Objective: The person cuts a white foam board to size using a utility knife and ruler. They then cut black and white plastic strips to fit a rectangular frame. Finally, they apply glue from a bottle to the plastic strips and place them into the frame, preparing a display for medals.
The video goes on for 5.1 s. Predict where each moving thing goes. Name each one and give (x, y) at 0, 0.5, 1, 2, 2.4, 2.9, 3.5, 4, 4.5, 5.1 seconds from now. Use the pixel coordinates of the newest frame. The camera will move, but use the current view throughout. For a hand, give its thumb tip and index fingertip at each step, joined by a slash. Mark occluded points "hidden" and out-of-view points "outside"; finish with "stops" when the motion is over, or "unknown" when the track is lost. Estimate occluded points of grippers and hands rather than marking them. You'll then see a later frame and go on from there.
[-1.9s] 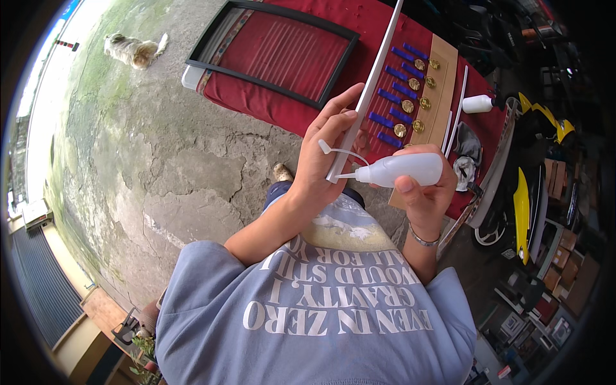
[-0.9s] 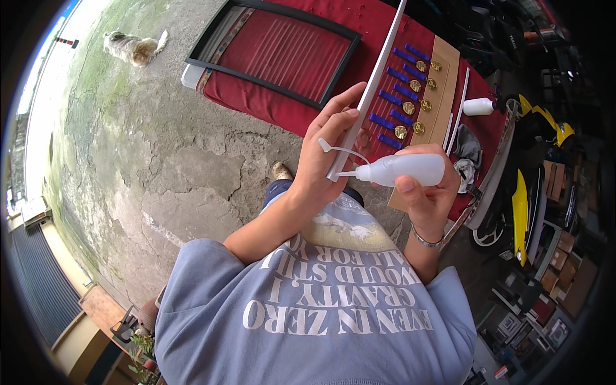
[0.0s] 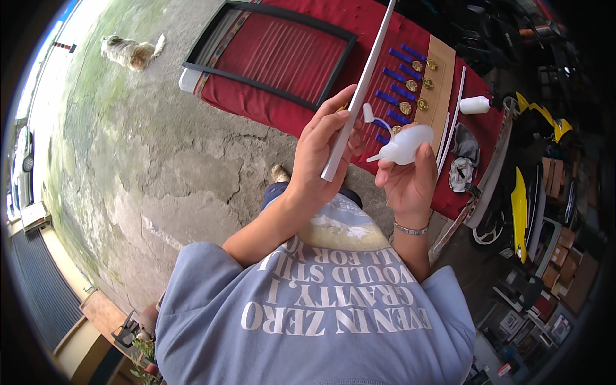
translucent glue bottle: (405, 145) (400, 130) (402, 136) (406, 155) (408, 166) (408, 169) (410, 168) (410, 164) (412, 161) (411, 158)
black and white plastic strip: (364, 86) (359, 84) (358, 90) (369, 95) stops
left hand: (341, 113)/(353, 89) (334, 113)/(348, 89) (339, 113)/(353, 85) (349, 117)/(361, 90) (352, 118)/(364, 92) (353, 121)/(365, 94) (355, 123)/(366, 96) (354, 121)/(366, 94) stops
right hand: (428, 144)/(400, 133) (428, 126)/(396, 116) (429, 143)/(395, 114) (421, 171)/(405, 130) (418, 183)/(403, 138) (418, 186)/(403, 142) (424, 184)/(408, 143) (425, 181)/(408, 140) (426, 176)/(410, 139) unknown

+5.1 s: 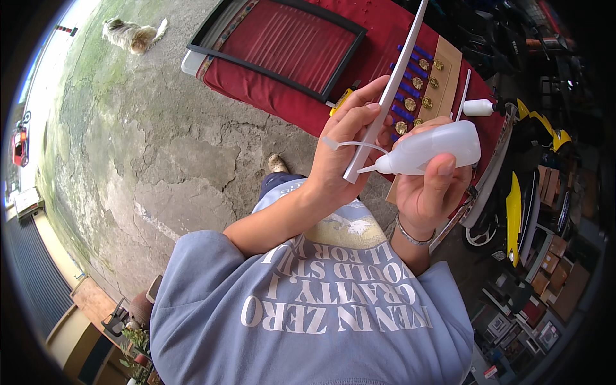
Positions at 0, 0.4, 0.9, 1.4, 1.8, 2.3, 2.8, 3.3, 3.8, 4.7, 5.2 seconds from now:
translucent glue bottle: (432, 149) (431, 147) (428, 131) (423, 124) (421, 129) (414, 125) (415, 126) (414, 133) (415, 148) (421, 151) (400, 126)
black and white plastic strip: (392, 88) (393, 87) (389, 87) (383, 85) (383, 85) (373, 80) (377, 75) (381, 70) (384, 65) (332, 48) (326, 35)
left hand: (372, 106)/(383, 81) (372, 106)/(383, 82) (370, 106)/(381, 84) (356, 108)/(372, 89) (355, 108)/(370, 91) (348, 111)/(361, 87) unknown

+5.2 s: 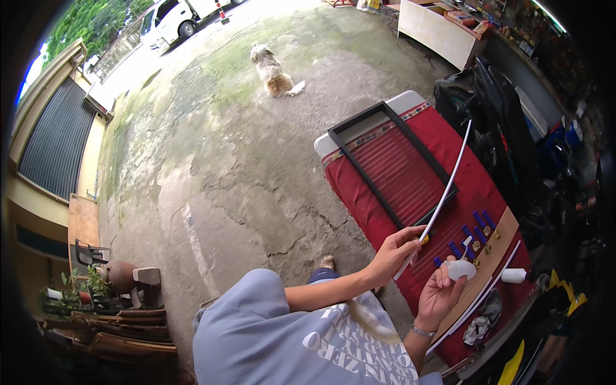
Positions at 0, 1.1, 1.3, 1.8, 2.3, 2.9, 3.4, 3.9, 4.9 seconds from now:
translucent glue bottle: (461, 270) (463, 299) (457, 307) (439, 326) (466, 364) outside outside outside hidden
black and white plastic strip: (446, 195) (484, 221) (482, 234) (479, 258) (482, 297) (482, 295) (472, 305) (472, 305) hidden
left hand: (420, 240)/(427, 227) (423, 265)/(434, 233) (417, 269)/(431, 240) (405, 282)/(418, 271) (435, 317)/(442, 309) (445, 320)/(447, 312) (426, 363)/(425, 359) outside unknown
right hand: (466, 278)/(461, 261) (470, 301)/(465, 287) (463, 311)/(459, 296) (444, 337)/(443, 319) (463, 371)/(471, 355) outside outside outside outside

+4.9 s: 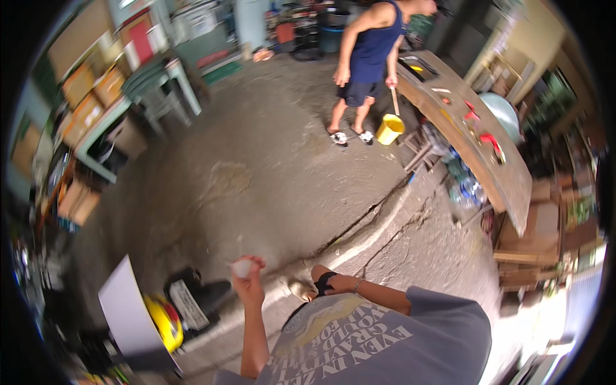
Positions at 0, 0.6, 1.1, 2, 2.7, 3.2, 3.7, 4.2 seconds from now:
translucent glue bottle: (242, 269) (170, 180) (111, 171) (59, 195) (37, 217) (32, 227) (25, 237) (24, 226)
left hand: (254, 265)/(250, 259) (180, 173)/(177, 173) (115, 163)/(114, 167) (60, 189)/(61, 191) (38, 212)/(39, 214) (33, 222)/(33, 223) (26, 232)/(26, 235) (25, 222)/(25, 224)
right hand: (321, 292)/(319, 283) (242, 209)/(249, 209) (188, 170)/(194, 171) (86, 172)/(89, 169) (74, 199)/(76, 197) (37, 209)/(38, 207) (38, 176)/(38, 170) (46, 164)/(45, 158)

